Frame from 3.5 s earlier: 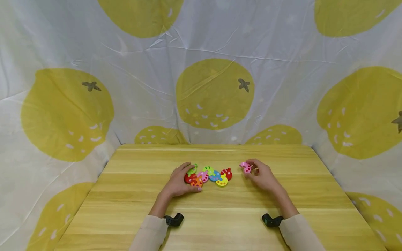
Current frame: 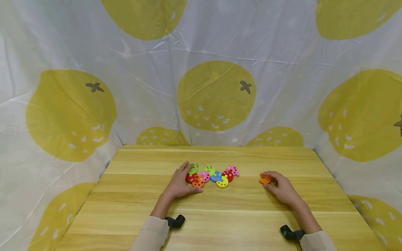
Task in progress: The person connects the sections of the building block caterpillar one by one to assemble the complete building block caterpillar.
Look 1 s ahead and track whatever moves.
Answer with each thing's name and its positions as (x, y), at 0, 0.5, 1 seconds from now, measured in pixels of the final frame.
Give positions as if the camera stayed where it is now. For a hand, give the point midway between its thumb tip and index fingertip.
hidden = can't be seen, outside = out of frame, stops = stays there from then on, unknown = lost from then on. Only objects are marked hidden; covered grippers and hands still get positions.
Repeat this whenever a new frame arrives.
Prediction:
orange caterpillar block: (265, 179) (262, 179) (250, 177)
right hand: (260, 180) (257, 180) (245, 178)

